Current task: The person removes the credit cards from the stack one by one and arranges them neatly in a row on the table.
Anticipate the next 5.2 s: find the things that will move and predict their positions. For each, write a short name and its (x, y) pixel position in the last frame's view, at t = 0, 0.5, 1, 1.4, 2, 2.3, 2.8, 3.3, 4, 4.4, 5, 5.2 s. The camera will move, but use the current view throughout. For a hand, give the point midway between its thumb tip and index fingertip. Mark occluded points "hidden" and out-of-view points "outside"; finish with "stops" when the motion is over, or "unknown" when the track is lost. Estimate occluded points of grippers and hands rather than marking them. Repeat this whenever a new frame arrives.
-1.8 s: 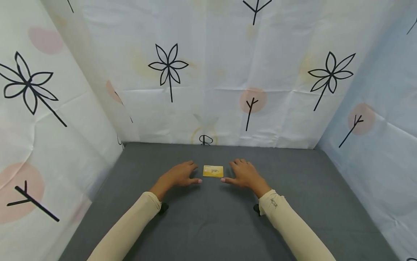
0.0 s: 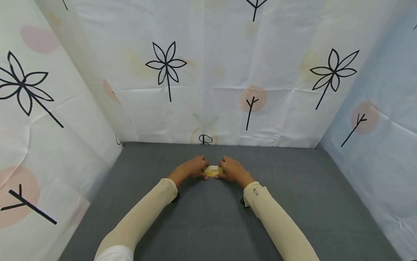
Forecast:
gold credit card: (213, 171) (213, 172) (213, 171) (213, 171) (213, 170) (213, 169) (213, 170) (213, 171) (211, 174) (210, 176) (208, 178) (207, 178)
left hand: (208, 173) (208, 173) (207, 173) (208, 171) (208, 170) (209, 170) (208, 172) (209, 173) (206, 176) (204, 178) stops
right hand: (216, 173) (216, 173) (216, 172) (216, 172) (216, 172) (216, 171) (216, 172) (216, 174) (215, 177) (214, 179) (212, 181) (212, 181)

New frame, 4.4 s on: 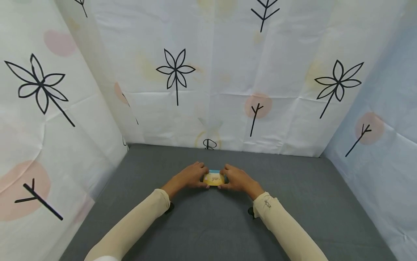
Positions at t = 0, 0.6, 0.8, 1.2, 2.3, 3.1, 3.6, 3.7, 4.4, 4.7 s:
gold credit card: (214, 179) (211, 181) (211, 181) (212, 183) (208, 187) (204, 191) (202, 192) (201, 191) (197, 194) (197, 194)
left hand: (208, 181) (205, 183) (205, 183) (205, 185) (201, 190) (196, 194) (194, 194) (193, 194) (189, 196) (189, 196)
right hand: (218, 183) (216, 185) (216, 185) (216, 187) (213, 191) (209, 195) (207, 195) (206, 196) (202, 197) (202, 197)

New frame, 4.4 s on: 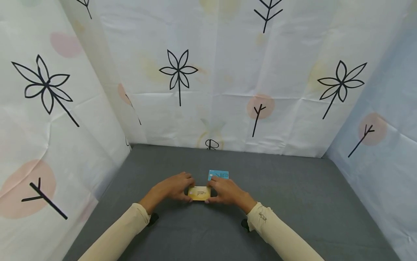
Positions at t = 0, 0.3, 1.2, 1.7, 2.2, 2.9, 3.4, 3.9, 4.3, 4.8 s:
gold credit card: (199, 194) (199, 194) (196, 195) (194, 195) (192, 196) (190, 196) stops
left hand: (191, 195) (191, 196) (188, 197) (185, 198) (184, 198) (182, 198) stops
right hand: (205, 197) (204, 197) (202, 199) (200, 199) (198, 199) (196, 200) stops

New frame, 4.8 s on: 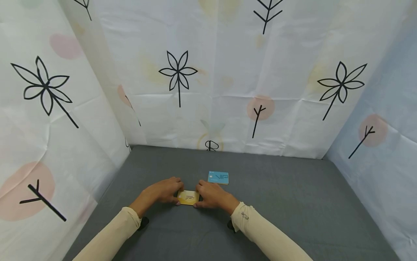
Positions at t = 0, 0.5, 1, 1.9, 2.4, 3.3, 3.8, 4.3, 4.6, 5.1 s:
left hand: (179, 201) (179, 200) (179, 200) (181, 199) (188, 195) (203, 182) (207, 179) (211, 178) stops
right hand: (194, 202) (194, 202) (194, 202) (194, 202) (202, 196) (220, 181) (226, 178) stops

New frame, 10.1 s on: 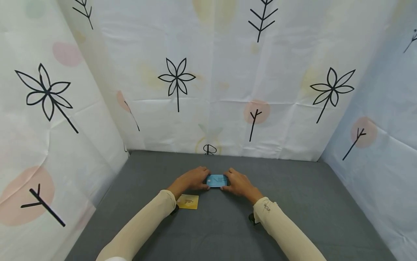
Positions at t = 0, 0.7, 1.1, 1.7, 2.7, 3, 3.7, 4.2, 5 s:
blue credit card: (217, 181) (217, 183) (216, 184) (216, 185) (217, 189) (217, 191) (216, 194) (215, 196) (214, 198)
left hand: (209, 183) (209, 185) (209, 186) (208, 187) (209, 191) (209, 192) (208, 196) (207, 198) (206, 200)
right hand: (221, 183) (221, 185) (221, 186) (221, 187) (223, 191) (222, 193) (222, 196) (221, 199) (220, 200)

